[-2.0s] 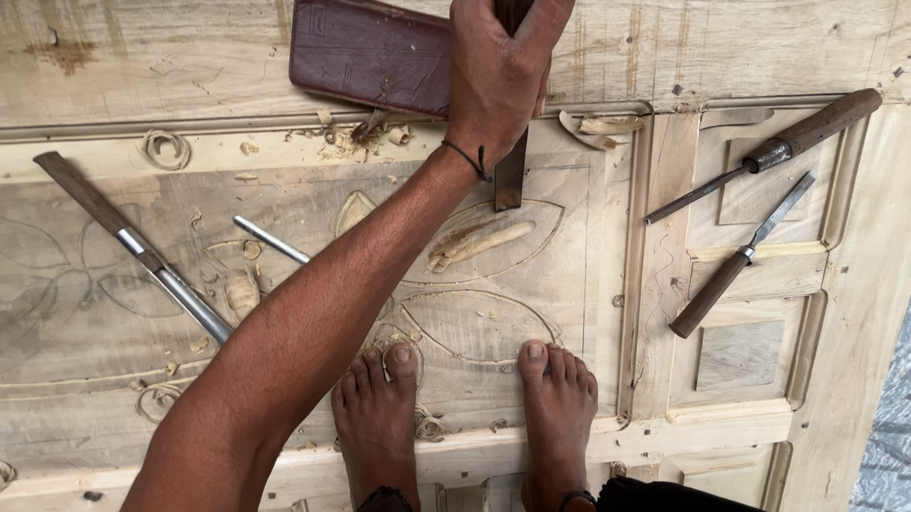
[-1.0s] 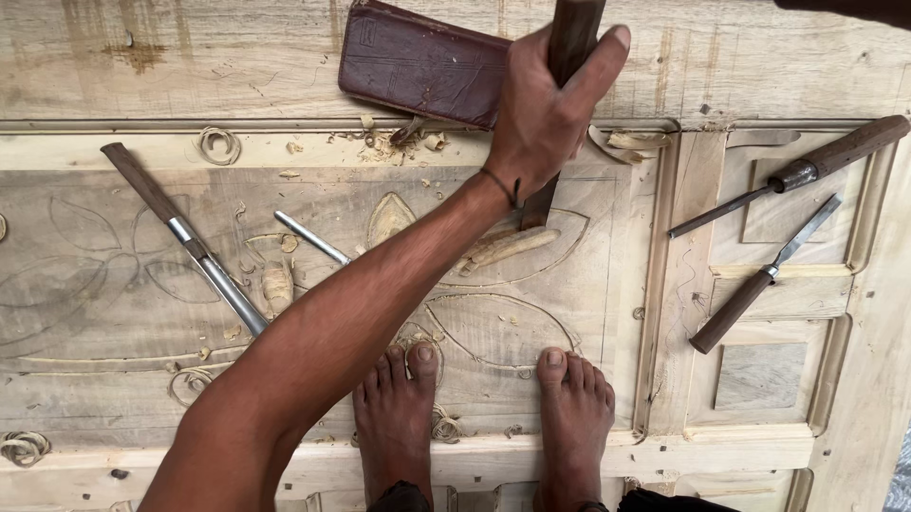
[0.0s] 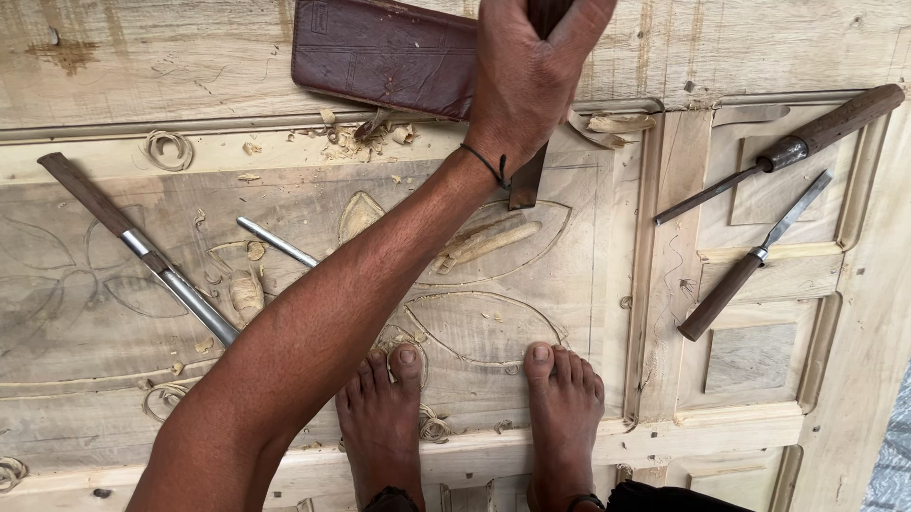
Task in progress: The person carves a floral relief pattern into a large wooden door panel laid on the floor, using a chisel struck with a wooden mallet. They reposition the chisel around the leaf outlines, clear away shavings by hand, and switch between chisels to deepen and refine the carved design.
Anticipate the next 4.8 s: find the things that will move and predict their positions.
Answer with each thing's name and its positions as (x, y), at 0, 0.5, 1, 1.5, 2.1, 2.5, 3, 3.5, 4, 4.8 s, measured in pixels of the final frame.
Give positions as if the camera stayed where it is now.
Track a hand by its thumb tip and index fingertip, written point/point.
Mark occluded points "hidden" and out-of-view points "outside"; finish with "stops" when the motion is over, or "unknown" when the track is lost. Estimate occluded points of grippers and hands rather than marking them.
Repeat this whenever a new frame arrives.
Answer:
wide flat chisel with dark wooden handle: (537, 102) (540, 108) (543, 113) (524, 102) (548, 100) (553, 104) (553, 107) (562, 158) (353, 46) (478, 98)
wooden block mallet: hidden hidden hidden hidden hidden hidden hidden outside (668, 92) (672, 77)
left hand: outside/(579, 47) outside/(585, 46) outside/(587, 47) outside/(555, 60) outside/(586, 55) outside/(589, 53) outside/(593, 48) (601, 200)/(585, 132) (373, 65)/(391, 8) (507, 153)/(512, 130)
right hand: (535, 363)/(543, 355) (539, 372)/(539, 348) (541, 377)/(540, 345) (537, 369)/(538, 349) (538, 378)/(538, 348) (539, 375)/(537, 343) (539, 368)/(540, 348) (534, 347)/(540, 346) (526, 341)/(533, 339) (524, 344)/(530, 341)

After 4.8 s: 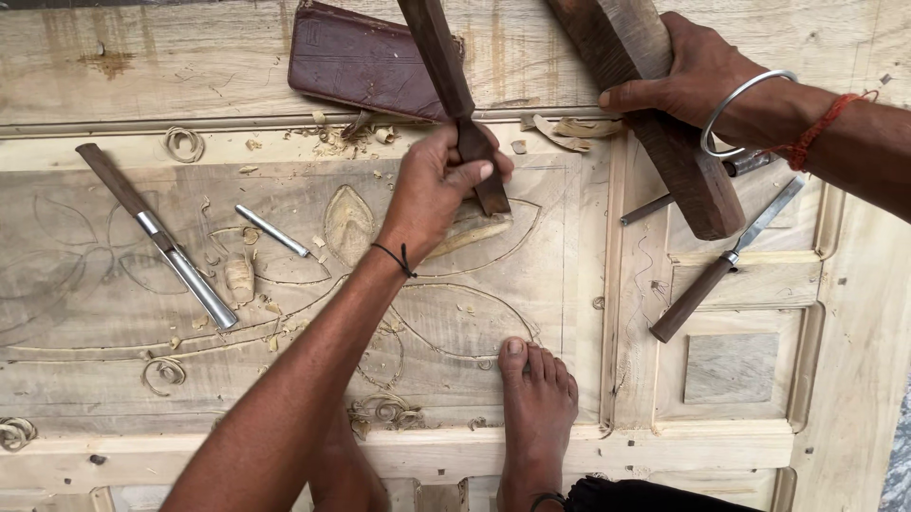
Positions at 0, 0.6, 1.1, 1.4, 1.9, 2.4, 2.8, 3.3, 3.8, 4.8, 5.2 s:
wide flat chisel with dark wooden handle: (460, 108) (462, 108) (495, 105) (511, 98) (514, 97) (499, 108) (492, 97) (519, 94) stops
wooden block mallet: (655, 97) (656, 94) (655, 93) (820, 30) hidden hidden hidden hidden hidden hidden hidden
left hand: (487, 159)/(491, 138) (493, 153)/(494, 141) (518, 156)/(517, 137) (524, 147)/(524, 127) (525, 148)/(527, 124) (516, 159)/(520, 141) (516, 146)/(518, 137) (530, 141)/(536, 120) (532, 149)/(538, 128) (528, 140)/(530, 128) (534, 142)/(537, 125)
right hand: (511, 350)/(521, 351) (514, 353)/(523, 355) (517, 355)/(526, 344) (522, 340)/(529, 348) (519, 337)/(526, 347) (516, 344)/(529, 348) (517, 344)/(519, 361) (515, 344)/(517, 362) (518, 349)/(516, 364) (522, 340)/(511, 369) (522, 342)/(515, 363)

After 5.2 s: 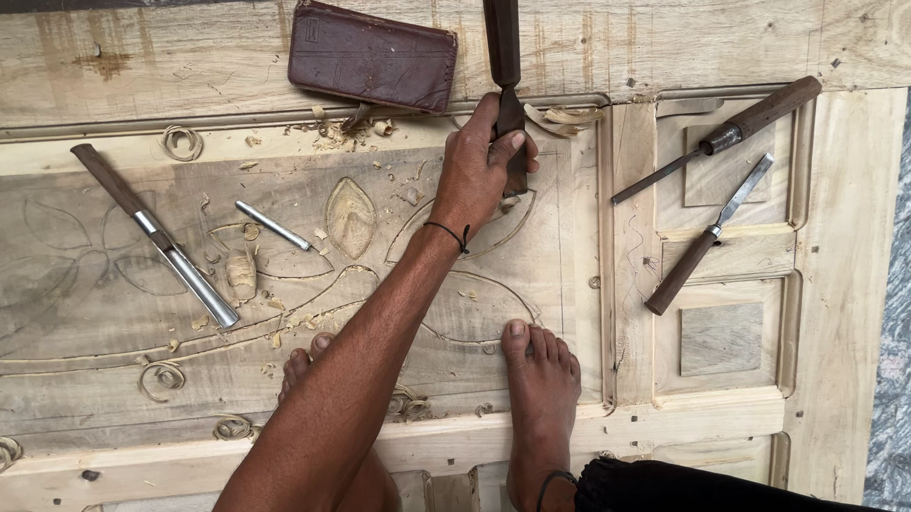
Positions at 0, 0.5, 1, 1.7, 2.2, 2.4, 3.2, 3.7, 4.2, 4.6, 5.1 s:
wide flat chisel with dark wooden handle: (507, 84) (517, 87) (500, 97) (478, 86) (490, 105) (451, 101) (463, 108) (424, 103) (429, 117) (409, 129) (423, 115)
long wood shaving: hidden hidden hidden hidden hidden hidden (461, 224) (461, 224) (461, 224) (471, 238) (510, 261)
left hand: (523, 134)/(525, 118) (527, 137)/(530, 119) (513, 142)/(519, 131) (493, 135)/(495, 116) (501, 156)/(505, 146) (479, 145)/(482, 134) (476, 157)/(477, 146) (447, 141)/(451, 131) (452, 162)/(453, 153) (440, 171)/(442, 165) (449, 158)/(451, 148)

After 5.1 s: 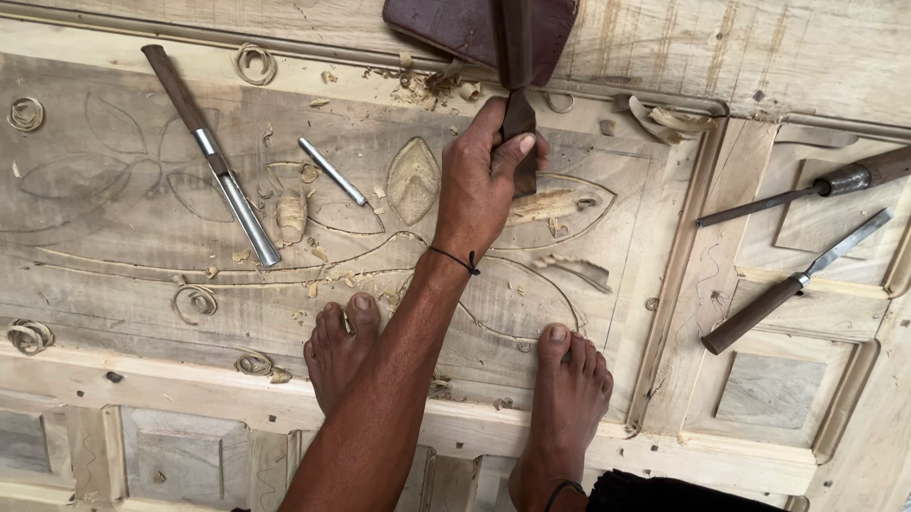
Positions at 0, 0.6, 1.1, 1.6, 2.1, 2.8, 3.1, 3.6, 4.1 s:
wide flat chisel with dark wooden handle: (517, 85) (528, 87) (533, 92) (503, 84) (513, 89) (493, 78) outside outside (483, 96)
wooden block mallet: hidden hidden hidden hidden hidden hidden (884, 15) (881, 30) (836, 52)
left hand: (533, 138)/(537, 127) (539, 140)/(540, 132) (543, 145)/(544, 137) (519, 135)/(523, 127) (524, 142)/(527, 136) (493, 131)/(501, 112) outside (351, 102)/(358, 74) (498, 158)/(503, 140)
right hand: (562, 329)/(552, 350) (557, 331)/(555, 341) (560, 330)/(553, 347) (560, 329)/(550, 346) (561, 327)/(549, 347) (558, 326)/(556, 336) (558, 319)/(554, 331) (565, 321)/(560, 329) (571, 325)/(568, 347)

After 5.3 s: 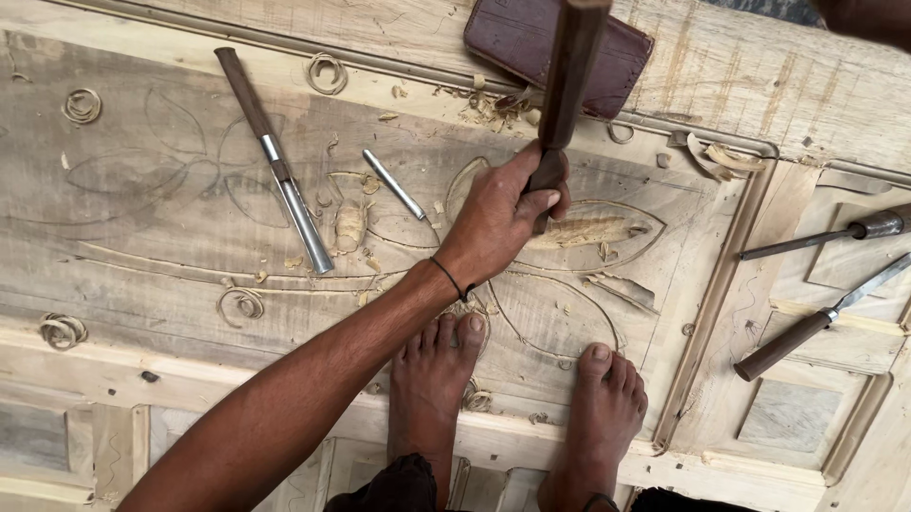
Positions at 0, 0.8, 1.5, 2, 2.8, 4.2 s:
wide flat chisel with dark wooden handle: (554, 139) (533, 138) (508, 118) (517, 130) (526, 140) (523, 144)
wooden block mallet: hidden hidden (826, 9) (815, 17) (697, 8) (695, 13)
left hand: (553, 192)/(562, 175) (536, 193)/(546, 176) (539, 185)/(547, 170) (532, 186)/(537, 170) (538, 202)/(544, 187) (532, 199)/(540, 186)

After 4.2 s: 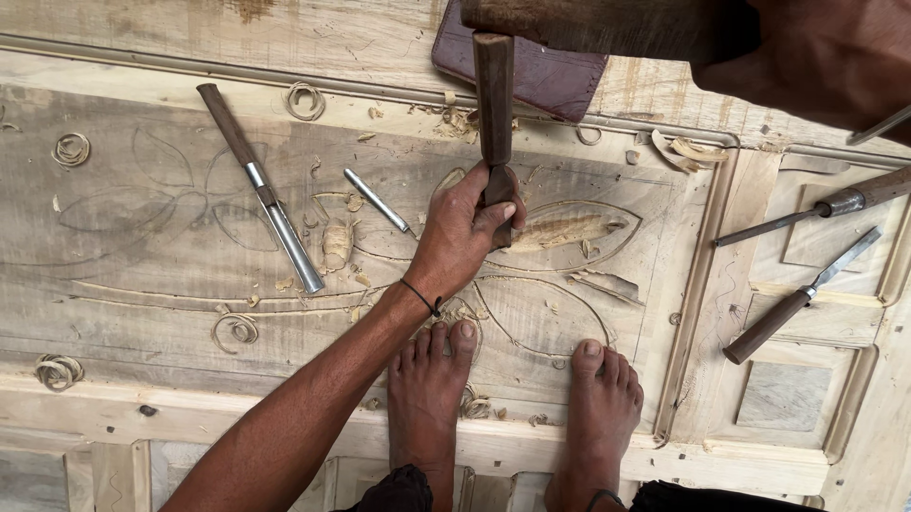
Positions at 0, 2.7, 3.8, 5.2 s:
wide flat chisel with dark wooden handle: (497, 154) (552, 116) (293, 299) outside
wooden block mallet: (648, 21) hidden (653, 297) (645, 345)
maroon leather phone case: (524, 63) (516, 73) (242, 8) (242, 8)
left hand: (510, 206)/(516, 192) (499, 129)/(488, 86) (274, 306)/(281, 277) (651, 52)/(660, 49)

